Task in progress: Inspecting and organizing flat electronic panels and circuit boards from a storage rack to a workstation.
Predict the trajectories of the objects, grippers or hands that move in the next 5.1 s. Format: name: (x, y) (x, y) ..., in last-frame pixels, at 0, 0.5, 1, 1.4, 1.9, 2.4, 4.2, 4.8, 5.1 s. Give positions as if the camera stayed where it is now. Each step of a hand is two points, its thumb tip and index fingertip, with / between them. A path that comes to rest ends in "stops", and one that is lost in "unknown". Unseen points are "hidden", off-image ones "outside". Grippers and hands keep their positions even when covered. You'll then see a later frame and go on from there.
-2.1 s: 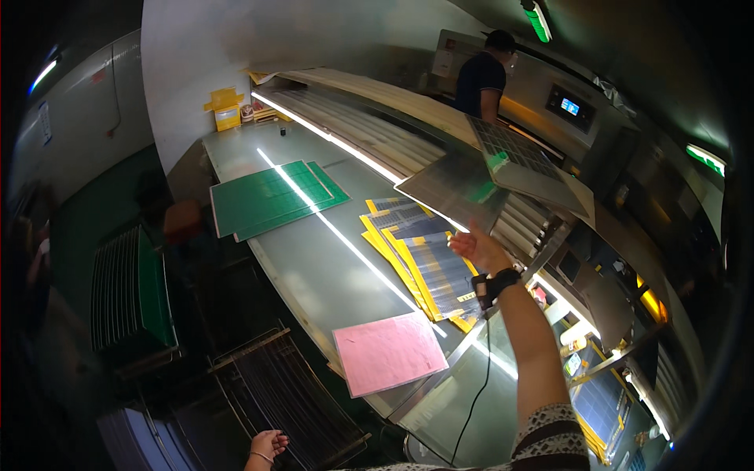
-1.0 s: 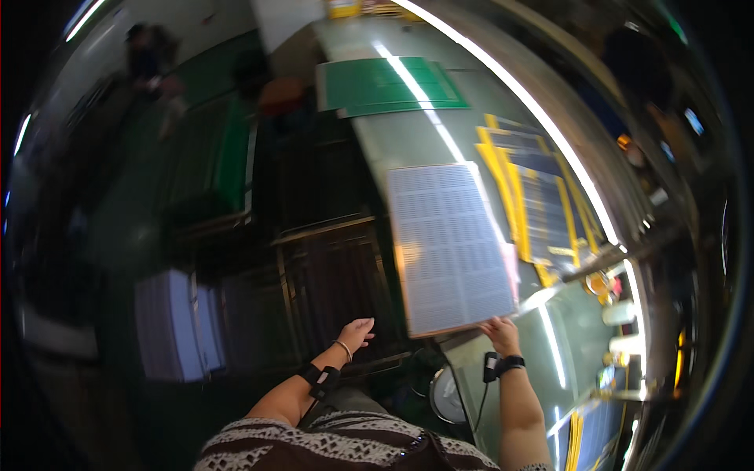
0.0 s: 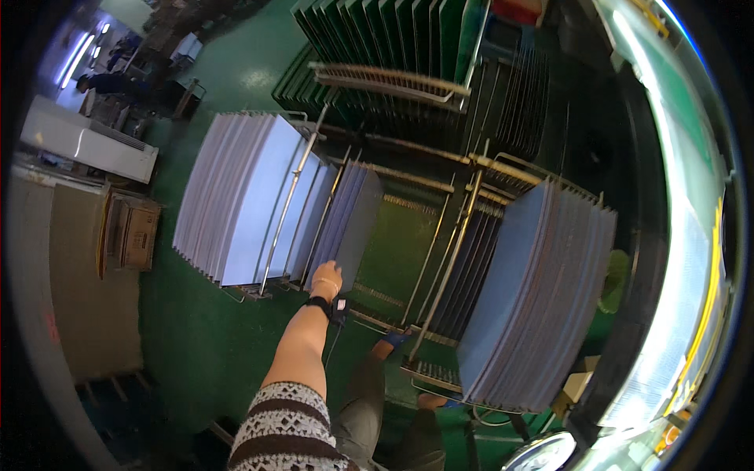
blue-grey copper-edged circuit panel: hidden (362, 226) (325, 235) (462, 243) (615, 444) outside outside stops
left hand: (339, 269)/(333, 264) (343, 242)/(341, 245) (261, 249)/(248, 255) (231, 299)/(223, 290) outside outside (694, 275)/(694, 276) unknown
right hand: outside outside (436, 414)/(447, 402) (499, 372)/(483, 338) unknown

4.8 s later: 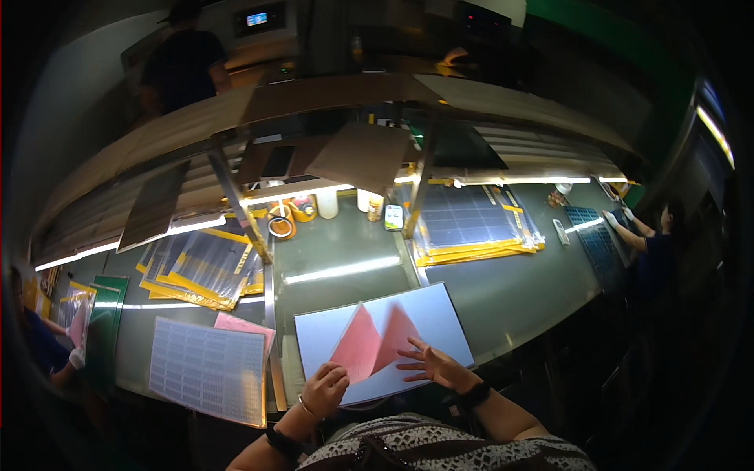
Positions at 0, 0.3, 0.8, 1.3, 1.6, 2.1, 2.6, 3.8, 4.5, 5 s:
pink paper sheet in a plastic sleeve: (372, 343) (419, 325) (425, 319) (491, 282) (500, 279) stops
left hand: (345, 381)/(346, 381) (372, 368)/(373, 368) (392, 369)/(395, 365) (340, 399)/(334, 386) (318, 414)/(307, 403) (248, 413)/(239, 402) (260, 403)/(256, 406) (238, 414)/(255, 414) (226, 411)/(237, 405) (223, 410)/(237, 404)
right hand: (432, 345)/(410, 340) (468, 332)/(439, 335) (461, 338)/(456, 332) (511, 322)/(507, 318) (516, 319)/(512, 315) (560, 263)/(557, 267) (212, 262)/(217, 262) (272, 428)/(255, 414) (261, 418)/(249, 403) (261, 419)/(250, 408)

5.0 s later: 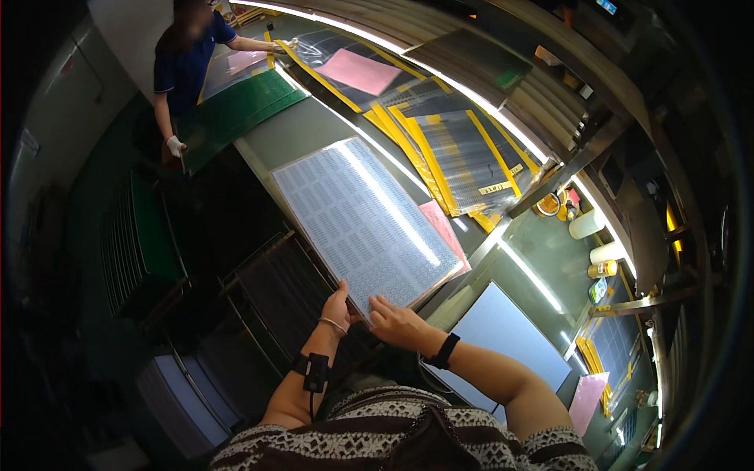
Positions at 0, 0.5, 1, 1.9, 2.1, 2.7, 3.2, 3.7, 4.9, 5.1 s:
blue-grey copper-edged circuit panel: (365, 226) (372, 233) (353, 236) (389, 245) stops
clear film with fine grey circuit pattern: (365, 226) (373, 218) (416, 189) (501, 364) (511, 371) (499, 366) (494, 363) (493, 364) (499, 366) (503, 364)
left hand: (341, 281)/(358, 285) (338, 271)/(352, 274) (343, 276)/(334, 284) (450, 281)/(444, 284) (492, 289)/(486, 293) (454, 280)/(448, 282) (465, 297)/(460, 284) (462, 289)/(474, 273) (473, 297)/(479, 273) (470, 295)/(477, 271)
right hand: (376, 329)/(378, 313) (391, 288)/(391, 291) (551, 318)/(550, 315) (500, 435)/(498, 436) (509, 436)/(510, 439) (506, 431)/(508, 436) (507, 440)/(509, 443) (506, 440)/(508, 443) (550, 375)/(562, 366) (532, 409)/(545, 399)

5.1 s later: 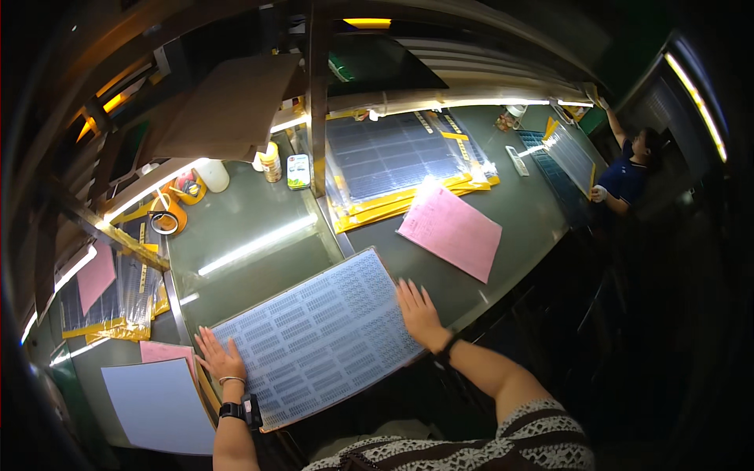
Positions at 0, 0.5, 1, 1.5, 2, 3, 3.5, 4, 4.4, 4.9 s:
blue-grey copper-edged circuit panel: (155, 404) (155, 404) (155, 404) (155, 404) (155, 404) (135, 399) (152, 401) (164, 403) (157, 398) (176, 400)
blue-grey copper-edged circuit panel: (316, 339) (316, 339) (314, 342) (308, 346) (336, 330) stops
left hand: (229, 343)/(205, 329) (250, 418)/(225, 418) (249, 431)/(256, 427) (195, 429)/(202, 416) (194, 456)/(211, 463) (213, 458)/(193, 450) (172, 415)/(187, 402) (180, 405)/(197, 394) (180, 401)/(199, 391) (182, 389)/(203, 382)
right hand: (406, 309)/(402, 288) (437, 356)/(430, 338) (425, 353)/(411, 341) (432, 343)/(423, 336) (403, 245)/(398, 253) (169, 402)/(166, 395) (203, 467)/(196, 463) outside/(225, 466) (148, 438)/(148, 436) outside

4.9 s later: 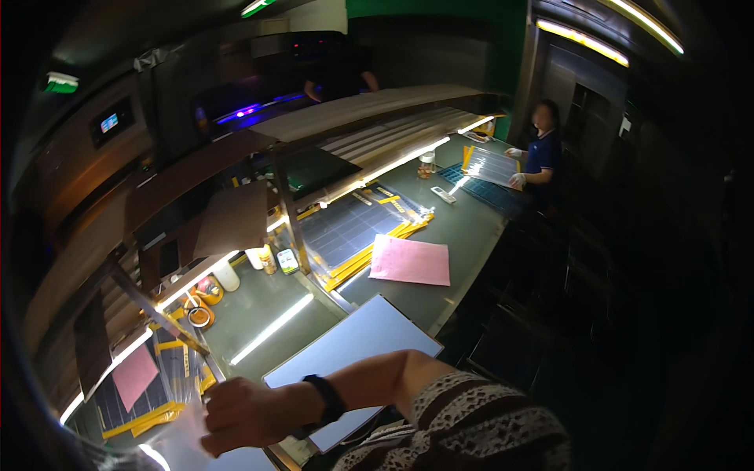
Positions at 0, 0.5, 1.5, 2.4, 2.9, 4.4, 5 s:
blue-grey copper-edged circuit panel: (236, 459) (230, 457) (217, 452) stops
clear film with black bar pattern: (177, 447) (298, 402) (345, 382) (352, 389) (348, 408) (349, 383) (349, 381)
pink paper sheet in a plastic sleeve: (410, 260) (410, 260) (410, 260) (410, 260) (409, 261) (432, 255) (432, 255)
left hand: (240, 439)/(258, 432) (246, 419)/(265, 416) (276, 426)/(277, 426) (271, 426)/(273, 434) (272, 426)/(275, 433) (273, 407)/(275, 412) (268, 404)/(267, 401)
right hand: (223, 452)/(215, 442) (376, 364)/(373, 363) (438, 365)/(438, 365) (445, 357)/(449, 352) (442, 298)/(439, 284) (443, 362)/(446, 360) (447, 356)/(449, 355)

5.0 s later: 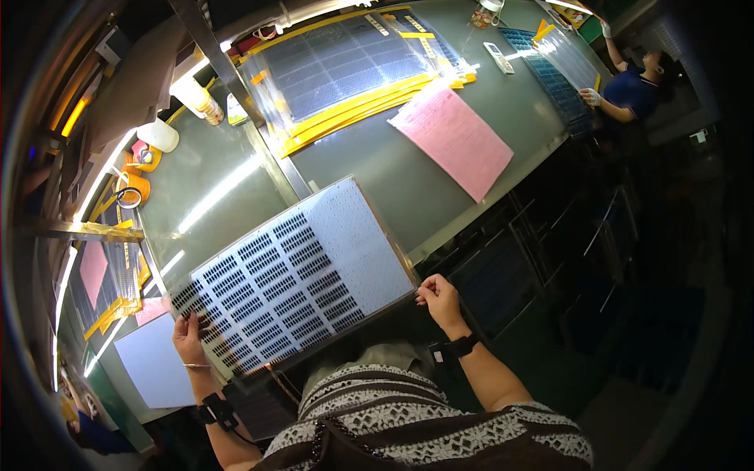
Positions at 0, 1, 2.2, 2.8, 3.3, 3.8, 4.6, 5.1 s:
blue-grey copper-edged circuit panel: (300, 278) (300, 278) (300, 278) (300, 278) (300, 278) (300, 278) (289, 276) (276, 284)
clear film with black bar pattern: (292, 283) (302, 282) (316, 271) (311, 276) (301, 273) (302, 269) (291, 269) (292, 259)
left hand: (192, 315)/(193, 309) (202, 302)/(207, 306) (218, 281)/(208, 264) (221, 283)/(197, 272) (220, 281)/(193, 276) (247, 335)/(248, 335) (248, 359)/(256, 354) (242, 365)/(252, 362)
right hand: (421, 289)/(423, 289) (415, 284)/(421, 285) (433, 280)/(438, 278) (361, 201)/(360, 175) (406, 304)/(411, 276) (433, 258)/(423, 269) (391, 260)/(394, 261) (411, 272)/(398, 254)

